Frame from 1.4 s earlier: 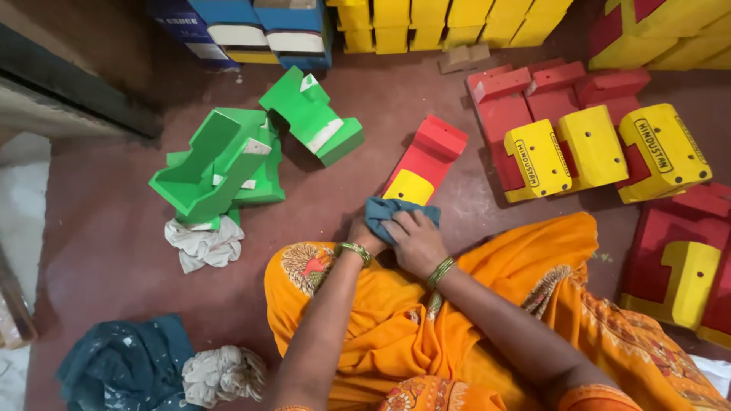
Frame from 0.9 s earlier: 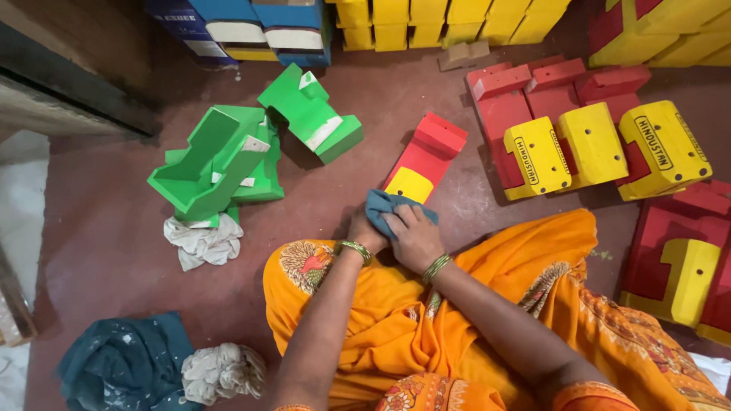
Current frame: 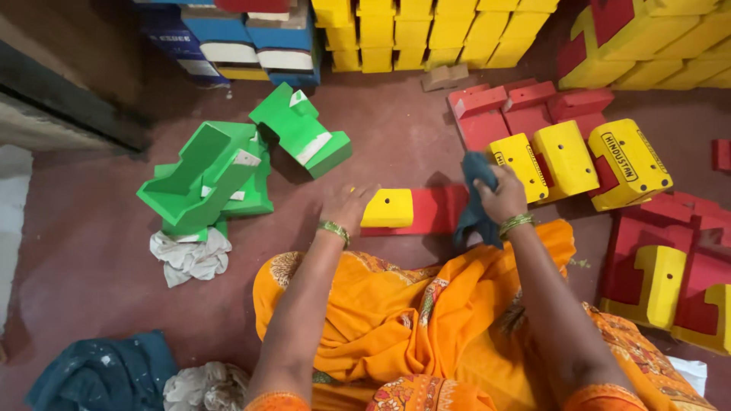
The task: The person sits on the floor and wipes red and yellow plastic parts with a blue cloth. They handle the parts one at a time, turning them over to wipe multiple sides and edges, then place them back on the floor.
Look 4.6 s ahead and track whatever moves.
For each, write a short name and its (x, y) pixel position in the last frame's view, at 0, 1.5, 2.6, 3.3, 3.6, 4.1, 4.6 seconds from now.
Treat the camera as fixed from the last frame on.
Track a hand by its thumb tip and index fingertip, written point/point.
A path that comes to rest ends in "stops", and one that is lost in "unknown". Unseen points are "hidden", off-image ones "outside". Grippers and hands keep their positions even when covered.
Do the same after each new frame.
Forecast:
small blue wiping cloth: (480, 196) (461, 197) (440, 209) (439, 212) (429, 227) stops
left hand: (362, 215)/(377, 182) (425, 190)/(412, 160) stops
right hand: (478, 183)/(483, 171) (469, 192)/(478, 186) (438, 183)/(455, 169) (439, 190)/(453, 178) (429, 213)/(438, 206) (426, 223)/(436, 214) (429, 217)/(437, 214)

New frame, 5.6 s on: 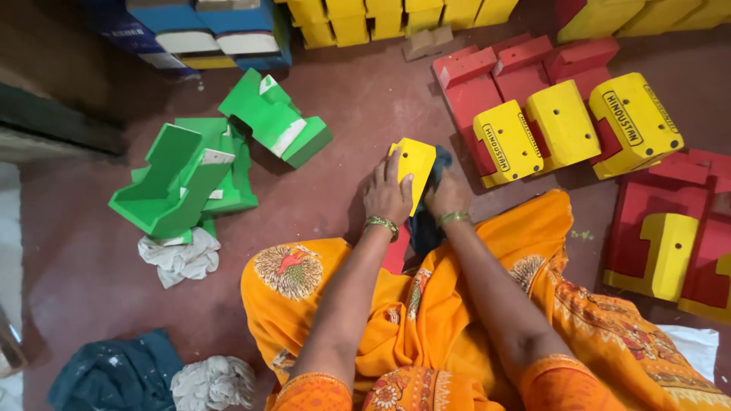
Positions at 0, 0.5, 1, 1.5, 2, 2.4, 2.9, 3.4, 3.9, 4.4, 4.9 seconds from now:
red and yellow toy truck body: (405, 198) (407, 196) (406, 201) (398, 210) (400, 188) stops
small blue wiping cloth: (432, 199) (433, 188) (420, 233) (424, 235) (437, 227) (411, 219) (429, 213) (434, 205) (434, 214) (416, 216) (436, 202)
left hand: (410, 177)/(394, 149) (410, 176)/(395, 148) (412, 181)/(389, 149) (375, 283)/(382, 247) (391, 253)/(391, 232) (407, 253)/(394, 224) (406, 246)/(396, 201) (406, 247)/(394, 200) (407, 248)/(375, 193) (397, 247)/(343, 199) (404, 249)/(342, 202)
right hand: (429, 181)/(439, 170) (430, 181)/(450, 160) (422, 237)/(430, 218) (422, 238)/(441, 207) (432, 224)/(459, 199) (428, 228)/(418, 212) (424, 228)/(406, 221) (438, 219)/(413, 208) (439, 235)/(412, 223) (390, 225)/(372, 218) (447, 211)/(448, 183)

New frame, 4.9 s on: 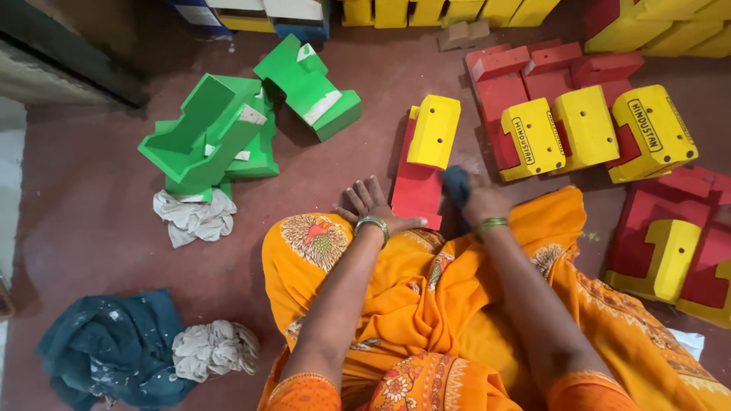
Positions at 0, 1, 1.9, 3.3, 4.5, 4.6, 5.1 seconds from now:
small blue wiping cloth: (457, 187) (399, 205) (414, 185) (369, 158) (366, 152) (366, 147) (401, 128)
left hand: (425, 226)/(366, 176) (398, 198)/(386, 181) (403, 194)/(418, 178) (372, 178)/(368, 153) (372, 160)/(356, 141) (374, 157)/(357, 136) (396, 152)/(400, 123)
right hand: (467, 196)/(470, 169) (416, 212)/(425, 209) (410, 240)/(395, 210) (412, 246)/(396, 211) (419, 245)/(407, 214) (428, 251)/(414, 220) (430, 248)/(414, 221)

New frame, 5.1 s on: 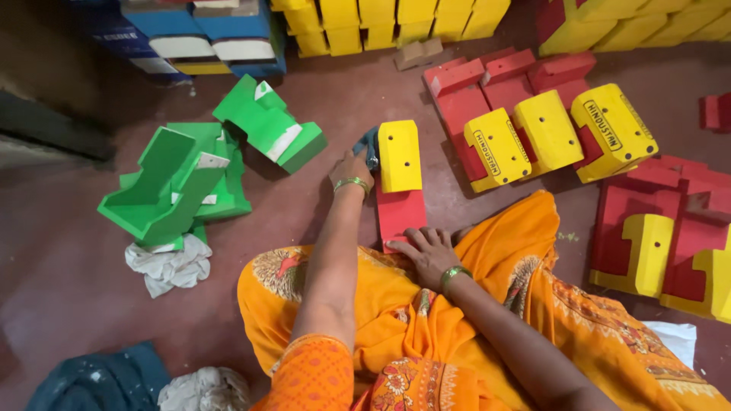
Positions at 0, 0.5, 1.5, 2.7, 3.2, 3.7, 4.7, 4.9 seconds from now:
red and yellow toy truck body: (401, 187) (402, 188) (398, 186) (390, 187) (393, 185) (394, 178) (392, 176) (404, 172)
small blue wiping cloth: (368, 150) (384, 218) (408, 204) (377, 230) (410, 198) (440, 195) (381, 252) (404, 248)
left hand: (366, 174)/(367, 145) (367, 238)/(385, 212) (405, 228)/(393, 192) (398, 258)/(344, 200) (398, 254)/(347, 189) (398, 244)/(354, 185) (403, 299)/(390, 283) (405, 290)/(388, 278)
right hand: (410, 270)/(390, 244) (407, 269)/(395, 240) (422, 243)/(438, 209) (393, 236)/(378, 225) (433, 213)/(417, 195) (457, 204)/(451, 185) (387, 272)/(372, 242) (411, 279)/(407, 242)

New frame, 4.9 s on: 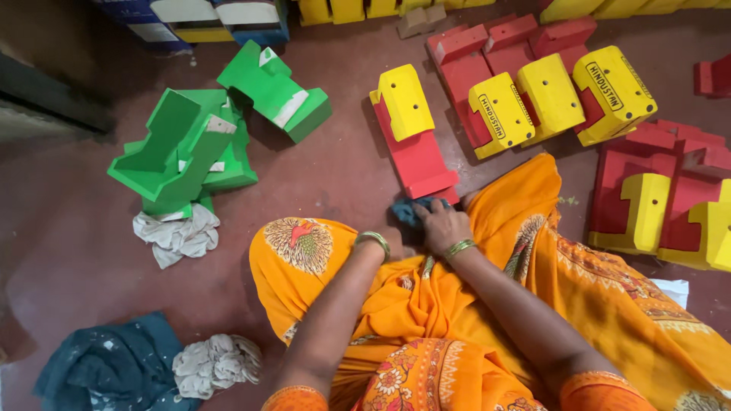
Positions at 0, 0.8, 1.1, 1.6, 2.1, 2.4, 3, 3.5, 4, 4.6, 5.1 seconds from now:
red and yellow toy truck body: (413, 136) (395, 128) (396, 126) (395, 126) (396, 128) (395, 137) stops
small blue wiping cloth: (413, 211) (393, 216) (400, 201) (386, 207) (437, 180) (418, 178) (437, 164) (422, 145) (420, 132) (397, 61) (388, 124)
left hand: (414, 253)/(397, 244) (394, 184)/(393, 164) (390, 182)/(389, 166) (391, 182)/(388, 167) (393, 172)/(386, 170) (373, 153)/(386, 164) (387, 153)/(388, 162) (402, 161)/(395, 172) stops
right hand: (422, 240)/(417, 205) (398, 232)/(385, 212) (407, 224)/(404, 195) (389, 224)/(386, 199) (449, 193)/(443, 170) (420, 197)/(406, 178) (456, 177)/(441, 160) (426, 150)/(432, 131) (421, 132)/(425, 115) (418, 87)/(401, 61) (402, 134)/(381, 125)

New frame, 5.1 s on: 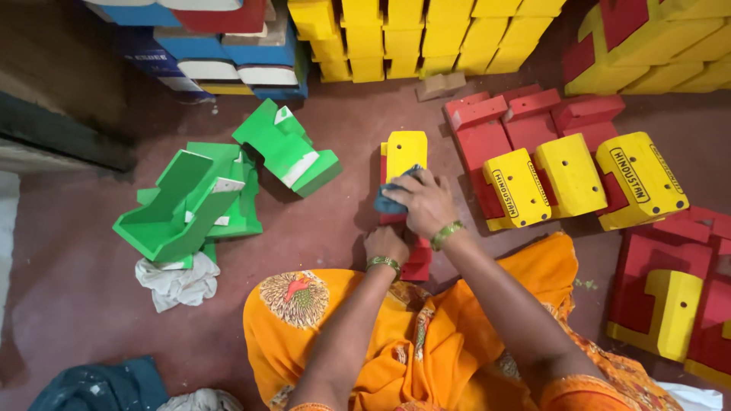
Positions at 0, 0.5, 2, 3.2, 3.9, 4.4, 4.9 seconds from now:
small blue wiping cloth: (395, 194) (394, 142) (416, 167) (434, 214) (414, 218) (415, 218) (437, 225)
left hand: (408, 229)/(400, 239) (407, 229)/(400, 238) (408, 230)/(401, 235) (396, 221)/(391, 209) (388, 226)/(384, 200) stops
right hand: (409, 205)/(388, 194) (411, 150)/(390, 139) (378, 176)/(380, 168) (427, 229)/(443, 200) (407, 234)/(401, 210) (409, 229)/(395, 214) (405, 242)/(392, 231)

